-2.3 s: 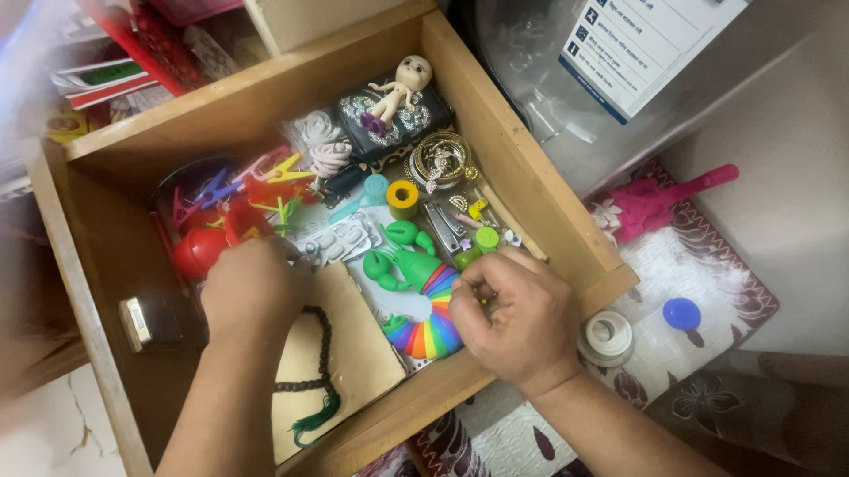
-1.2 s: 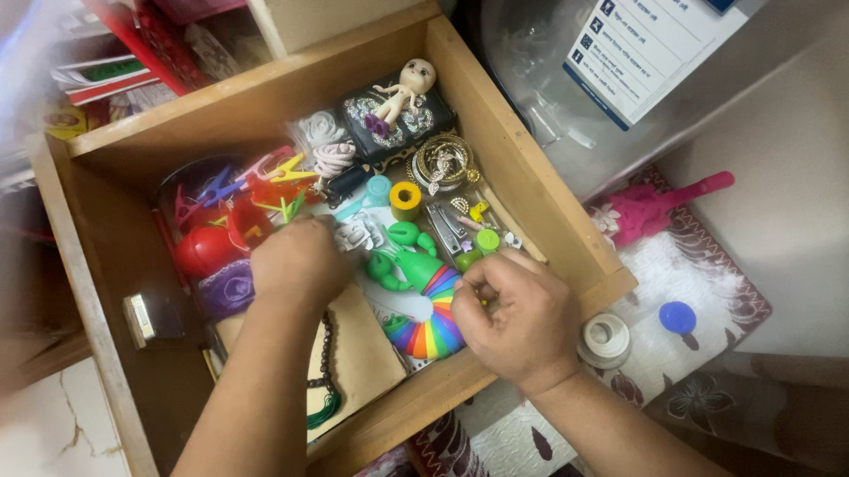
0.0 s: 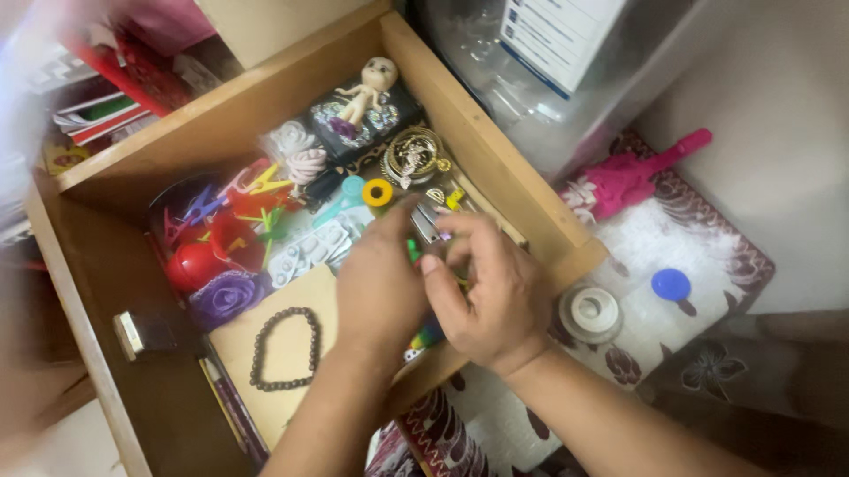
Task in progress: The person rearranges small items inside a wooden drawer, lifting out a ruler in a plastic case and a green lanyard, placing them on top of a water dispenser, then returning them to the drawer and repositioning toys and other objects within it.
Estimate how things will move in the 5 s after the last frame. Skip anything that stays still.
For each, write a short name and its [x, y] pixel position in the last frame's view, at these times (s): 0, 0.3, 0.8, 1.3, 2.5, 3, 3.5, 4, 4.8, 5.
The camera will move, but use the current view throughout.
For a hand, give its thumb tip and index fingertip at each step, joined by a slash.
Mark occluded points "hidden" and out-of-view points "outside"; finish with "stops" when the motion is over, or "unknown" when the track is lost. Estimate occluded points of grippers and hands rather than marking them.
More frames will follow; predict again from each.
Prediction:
blue round cap: [670, 285] [670, 285] [670, 285] [670, 285] [649, 298] [649, 283] [619, 321] [636, 291] [464, 224] [413, 225]
small white tape ring: [593, 310] [593, 310] [593, 310] [606, 324] [668, 311] [670, 294] [632, 329] [650, 299] [461, 228] [407, 227]
clear tape roll: [589, 315] [589, 315] [589, 315] [589, 315] [589, 315] [589, 315] [613, 314] [643, 312] [467, 233] [417, 231]
left hand: [431, 246]/[411, 195] [495, 247]/[474, 205] [554, 303]/[532, 257] [624, 351]/[597, 299] [646, 314]/[635, 280] [650, 301]/[644, 256] [611, 327]/[609, 309] [631, 308]/[636, 289] [406, 217]/[411, 206] [366, 236]/[384, 227]
right hand: [433, 258]/[442, 232] [486, 249]/[545, 184] [606, 325]/[629, 302] [623, 323]/[622, 312] [684, 317]/[678, 281] [690, 288]/[661, 264] [616, 309]/[603, 297] [684, 299]/[654, 294] [515, 210]/[492, 217] [459, 209]/[445, 218]

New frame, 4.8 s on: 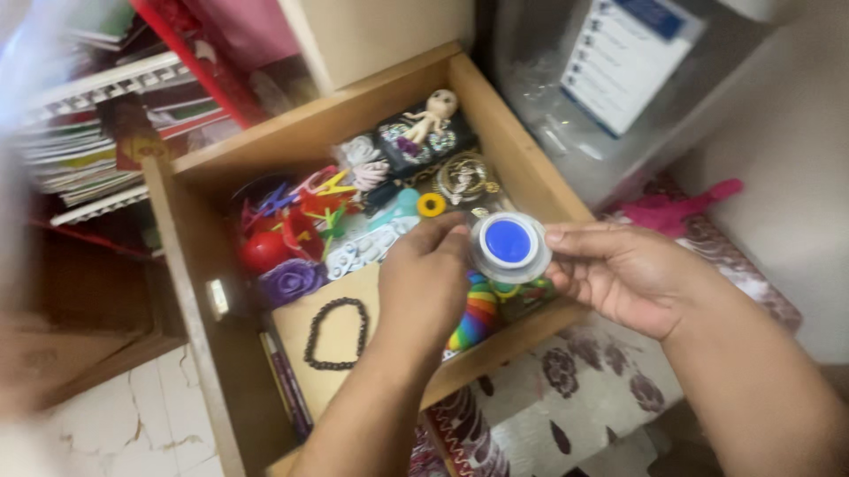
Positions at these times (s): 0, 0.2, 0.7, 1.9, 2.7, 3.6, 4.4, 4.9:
blue round cap: [508, 241] [463, 238] [392, 197] [354, 221] stops
small white tape ring: [508, 242] [463, 239] [393, 198] [357, 221] [354, 217] stops
clear tape roll: [511, 249] [464, 243] [390, 202] [360, 225] [357, 220] stops
red plastic toy with green and orange pieces: [283, 238] [283, 238] [283, 238] [269, 208] [279, 208] [318, 184] [310, 183] [290, 219]
left hand: [462, 227]/[464, 220] [423, 241]/[436, 236] [340, 246]/[350, 236] [305, 218]/[307, 219] [308, 228]/[309, 224] [300, 204]/[290, 195] [291, 204]/[291, 191] [326, 249]/[329, 250]
right hand: [556, 234]/[533, 238] [504, 228]/[490, 235] [418, 197]/[410, 196] [372, 212]/[367, 209] [360, 205]/[355, 207] [368, 203]/[364, 192] [357, 187]/[328, 164] [401, 225]/[395, 204]

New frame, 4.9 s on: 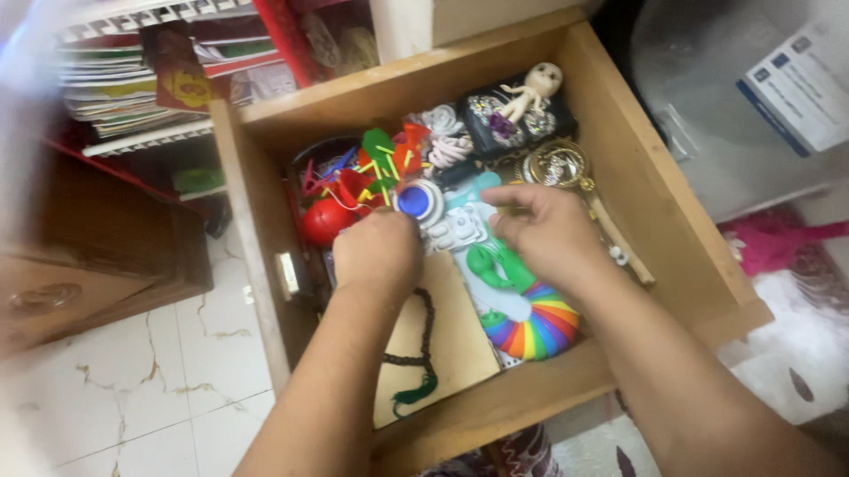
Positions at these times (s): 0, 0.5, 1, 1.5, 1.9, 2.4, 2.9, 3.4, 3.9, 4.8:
left hand: [400, 238]/[401, 239] [417, 255]/[430, 244] [546, 276]/[535, 253] outside unknown
right hand: [493, 225]/[485, 200] [541, 243]/[534, 220] [615, 264]/[601, 238] outside unknown

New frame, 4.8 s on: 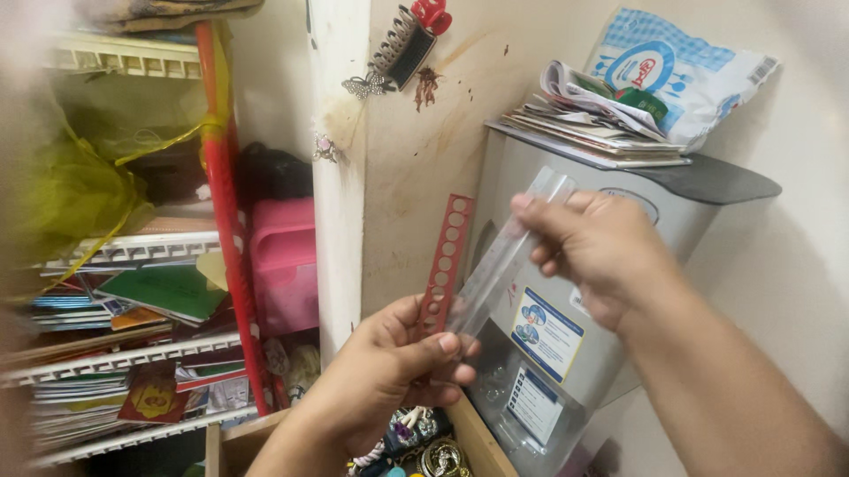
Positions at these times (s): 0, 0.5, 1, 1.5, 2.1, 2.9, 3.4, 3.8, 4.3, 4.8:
red ruler with circular holes: [443, 272] [456, 251] [472, 251] [407, 228] [382, 264] [169, 310] outside [168, 468] [301, 388] [370, 327]
clear plastic ruler: [500, 265] [520, 231] [529, 225] [514, 246] [475, 330] [272, 315] [130, 461] outside [376, 425] [431, 352]
left hand: [451, 337]/[461, 315] [468, 317]/[474, 288] [490, 317]/[492, 287] [441, 273]/[454, 270] [456, 304]/[444, 315] [276, 358]/[284, 360] outside outside outside [396, 413]/[410, 393]
right hand: [523, 203]/[523, 220] [505, 227]/[497, 230] [525, 229]/[509, 234] [504, 255]/[485, 267] [518, 412]/[504, 438] [311, 449]/outside [267, 455]/[293, 462] [258, 472]/outside [417, 279]/[427, 314] [500, 191]/[492, 210]

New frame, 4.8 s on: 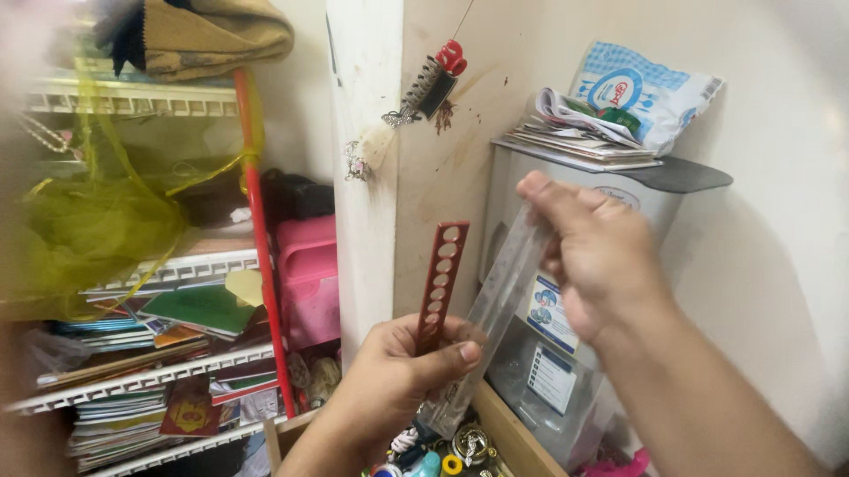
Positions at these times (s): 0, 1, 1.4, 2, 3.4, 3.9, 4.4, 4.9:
red ruler with circular holes: [439, 294] [479, 256] [415, 211] [457, 237] [576, 291] [594, 313] [588, 322] [573, 316]
clear plastic ruler: [491, 305] [535, 318] [498, 312] [490, 268] [506, 308] [558, 285] [548, 301] [575, 314]
left hand: [468, 353]/[474, 342] [499, 288]/[499, 314] [464, 254]/[464, 254] [500, 275]/[500, 287] [512, 328]/[518, 304] [582, 346]/[578, 319] [578, 337]/[578, 316] [593, 356]/[603, 341]
right hand: [534, 183]/[527, 198] [532, 287]/[515, 312] [498, 344]/[494, 375] [513, 337]/[516, 388] [584, 271]/[584, 276] [614, 252]/[614, 269] [608, 254]/[585, 259] [577, 284]/[588, 284]

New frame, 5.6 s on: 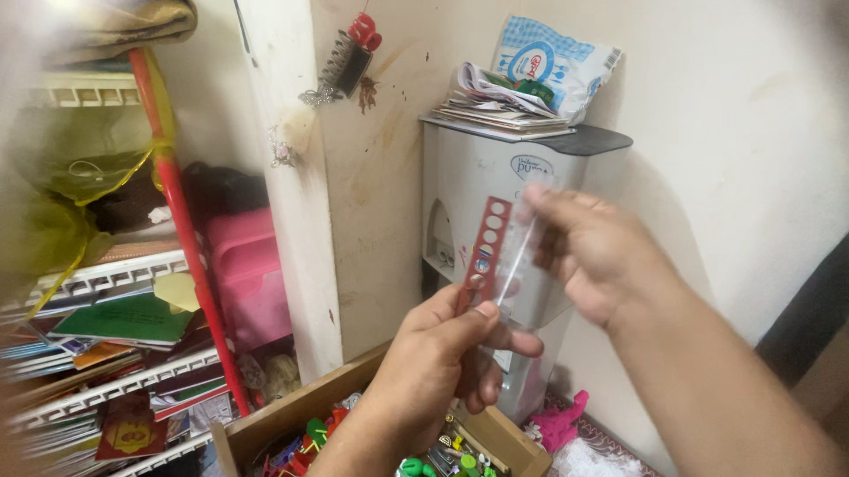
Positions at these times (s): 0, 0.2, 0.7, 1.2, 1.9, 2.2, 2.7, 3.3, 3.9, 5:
red ruler with circular holes: [482, 265] [484, 259] [484, 261] [466, 250] [473, 281] [440, 309] [422, 283] [419, 293] [359, 260] [425, 273]
clear plastic ruler: [513, 272] [515, 263] [512, 261] [509, 260] [495, 274] [460, 290] [444, 269] [435, 271] [378, 240] [437, 253]
left hand: [488, 303]/[509, 293] [491, 301]/[510, 294] [494, 310]/[477, 253] [483, 295]/[445, 233] [472, 298]/[471, 288] [446, 245]/[460, 260] [424, 225]/[437, 229] [421, 230]/[432, 236] [343, 206]/[350, 205] [411, 213]/[420, 215]
right hand: [537, 191]/[533, 198] [531, 202]/[524, 215] [518, 220]/[497, 241] [497, 228]/[479, 255] [473, 260]/[459, 286] [440, 295]/[433, 323] [450, 262]/[431, 294] [451, 285]/[442, 312] [479, 305]/[472, 328] [469, 260]/[470, 291]

